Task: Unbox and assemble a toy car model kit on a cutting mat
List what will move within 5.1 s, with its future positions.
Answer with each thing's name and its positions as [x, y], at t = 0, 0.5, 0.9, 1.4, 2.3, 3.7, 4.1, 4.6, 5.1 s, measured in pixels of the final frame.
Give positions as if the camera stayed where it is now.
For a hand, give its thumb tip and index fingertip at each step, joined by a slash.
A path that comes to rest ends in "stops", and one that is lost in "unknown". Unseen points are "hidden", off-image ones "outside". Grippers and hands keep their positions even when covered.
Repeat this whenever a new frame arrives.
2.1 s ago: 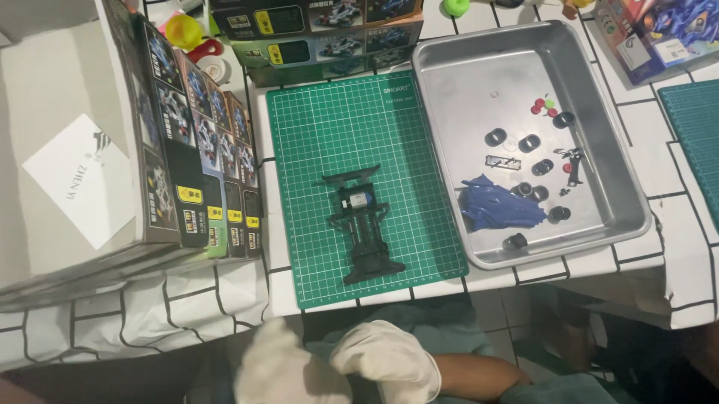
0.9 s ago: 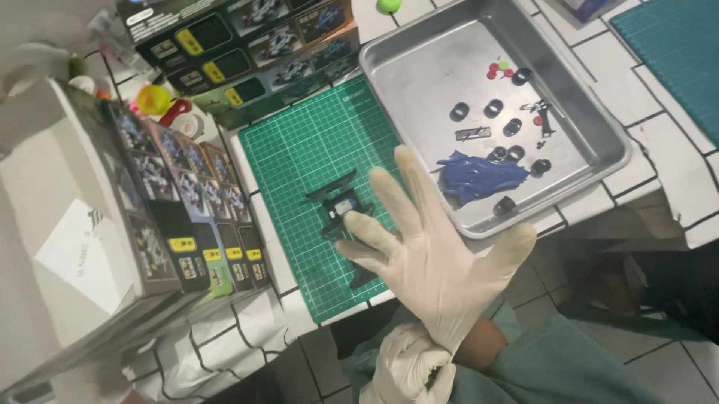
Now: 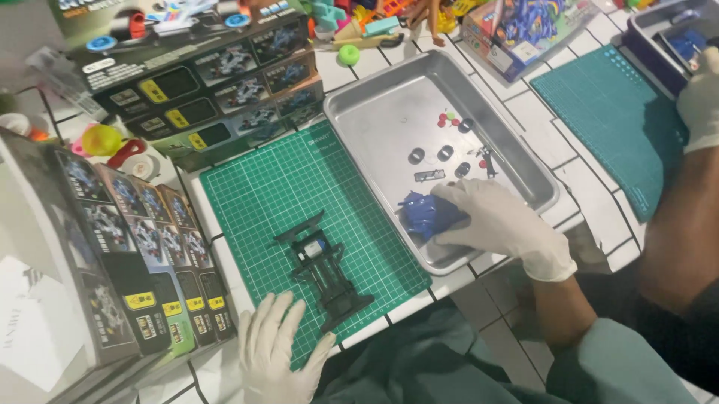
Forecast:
left hand: [333, 332]/[300, 303] [342, 333]/[309, 312] [332, 333]/[312, 317] [327, 333]/[309, 312] [325, 335]/[310, 314] [325, 331]/[301, 303] [328, 332]/[294, 303] [335, 337]/[298, 307] [342, 321]/[320, 312]
right hand: [440, 235]/[437, 200] [433, 189]/[431, 173] [466, 157]/[453, 147] [477, 151]/[467, 154] [489, 137]/[478, 129] [457, 174]/[446, 173] [422, 187]/[413, 191] [419, 185]/[431, 184] [422, 165]/[409, 148]

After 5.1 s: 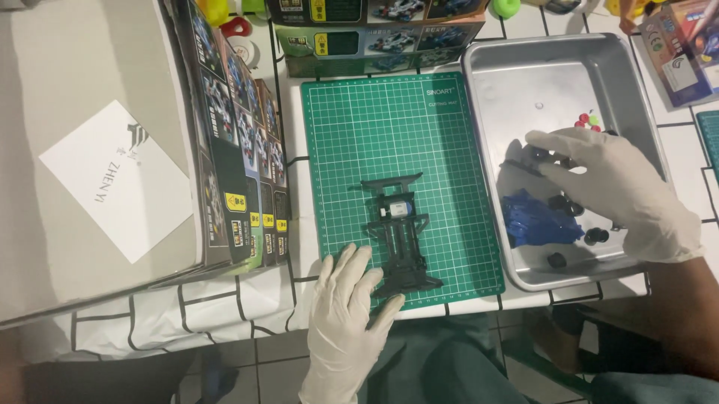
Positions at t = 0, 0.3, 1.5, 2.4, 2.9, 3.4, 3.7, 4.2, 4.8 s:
left hand: [402, 294]/[381, 275] [390, 290]/[375, 282] [374, 293]/[358, 263] [374, 293]/[357, 263] [382, 296]/[362, 263] [391, 297]/[377, 285] [391, 295]/[377, 294] [389, 308]/[375, 280] [422, 335]/[386, 259]
right hand: [545, 162]/[533, 137] [544, 159]/[536, 142] [623, 135]/[591, 126] [592, 150]/[575, 155] [568, 153]/[558, 148] [551, 169]/[535, 147] [545, 165]/[534, 148] [550, 163]/[542, 155] [560, 166]/[537, 140]

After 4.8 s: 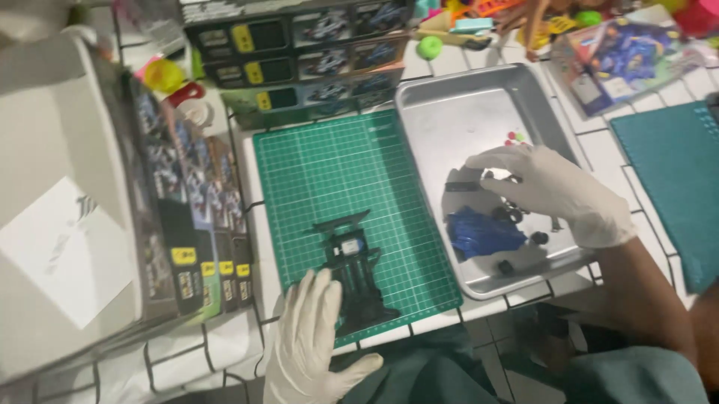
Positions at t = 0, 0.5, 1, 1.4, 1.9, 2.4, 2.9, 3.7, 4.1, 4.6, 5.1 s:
blue car body shell: [484, 233] [484, 233] [484, 233] [484, 233] [476, 227] [550, 155] [576, 166] [444, 130] stops
left hand: [382, 355]/[338, 285] [359, 324]/[345, 289] stops
right hand: [489, 180]/[468, 159] [529, 152]/[509, 137] [541, 154]/[530, 162] [504, 179]/[480, 155] [473, 249]/[453, 204] [578, 173]/[574, 154] [624, 169]/[617, 130] [565, 204]/[542, 197] [557, 219]/[531, 211] [531, 168]/[523, 161] [496, 155]/[490, 158]

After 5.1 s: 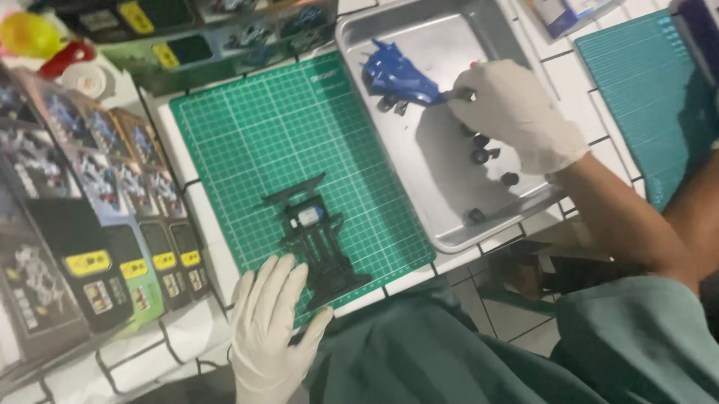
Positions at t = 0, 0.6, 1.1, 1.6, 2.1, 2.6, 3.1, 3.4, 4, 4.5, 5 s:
small thin metal pin: [446, 94] [432, 132] [416, 177] [344, 264] [331, 269] [334, 261] hidden hidden hidden hidden hidden
left hand: [330, 306]/[303, 270] [324, 305]/[298, 273] [328, 291]/[305, 271] [340, 273]/[338, 278] [325, 271]/[325, 281] [326, 268]/[326, 269] [324, 268]/[323, 268] [342, 292]/[320, 274] [350, 283]/[323, 271] stops
right hand: [458, 98]/[452, 102] [461, 104]/[450, 101] [431, 161]/[421, 158] [350, 261]/[349, 255] [344, 273]/[337, 261] [358, 259]/[339, 254] [365, 255]/[340, 260] [369, 257]/[340, 262] [367, 259]/[341, 262] [369, 256]/[341, 257] [343, 293]/[338, 260]

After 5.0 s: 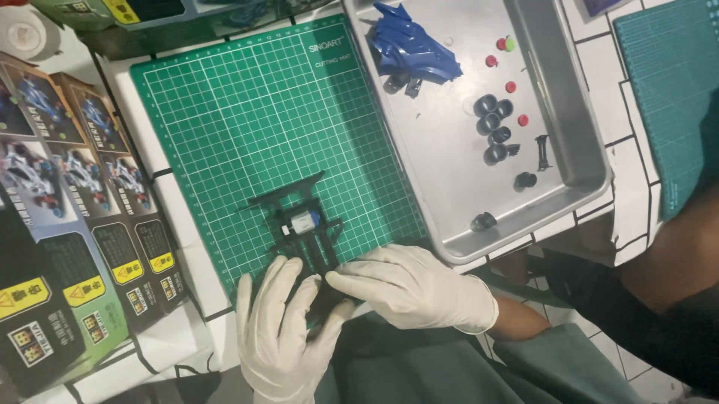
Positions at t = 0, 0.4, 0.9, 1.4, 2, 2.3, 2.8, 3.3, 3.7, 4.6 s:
black plastic wheel: [499, 136] [499, 136] [499, 136] [499, 136] [507, 135] [540, 115] [509, 147] [581, 140] [489, 167] [493, 153]
left hand: [347, 290]/[314, 285] [348, 288]/[314, 279] [350, 290]/[312, 276] [350, 294]/[310, 278] [347, 297]/[311, 280] [346, 297]/[312, 280] [344, 301]/[315, 281] [333, 311]/[309, 288] [328, 312]/[304, 294] [331, 303]/[306, 285]
right hand: [338, 307]/[333, 272] [435, 264]/[410, 252] [589, 151]/[568, 155] [558, 146]/[541, 130] [515, 144]/[509, 134] [543, 125]/[531, 117] [510, 154]/[505, 137] [581, 146]/[569, 124] [489, 185]/[477, 152] [503, 166]/[489, 135]

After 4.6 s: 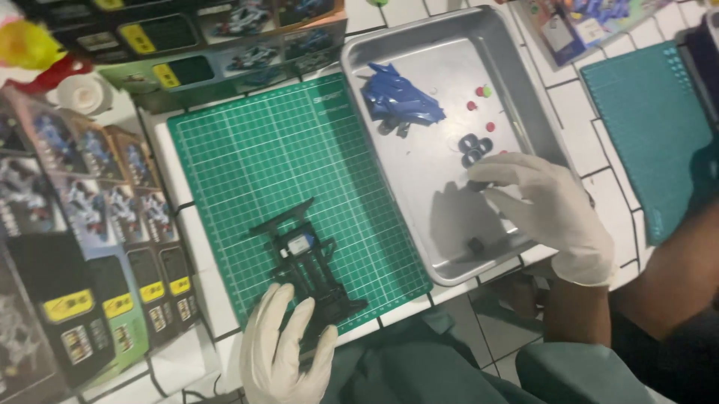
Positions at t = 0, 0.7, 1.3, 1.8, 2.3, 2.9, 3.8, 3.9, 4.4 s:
black plastic wheel: [476, 185] [447, 194] stops
left hand: [331, 322]/[308, 305] [333, 317]/[310, 300] [318, 380]/[298, 305] outside/[164, 378] outside [147, 400]/[130, 397] outside outside outside
right hand: [484, 196]/[469, 170] [531, 150]/[515, 130] [451, 202]/[434, 169] [328, 323]/[325, 238] [334, 320]/[322, 238] [337, 318]/[324, 237] [339, 323]/[317, 246] stops

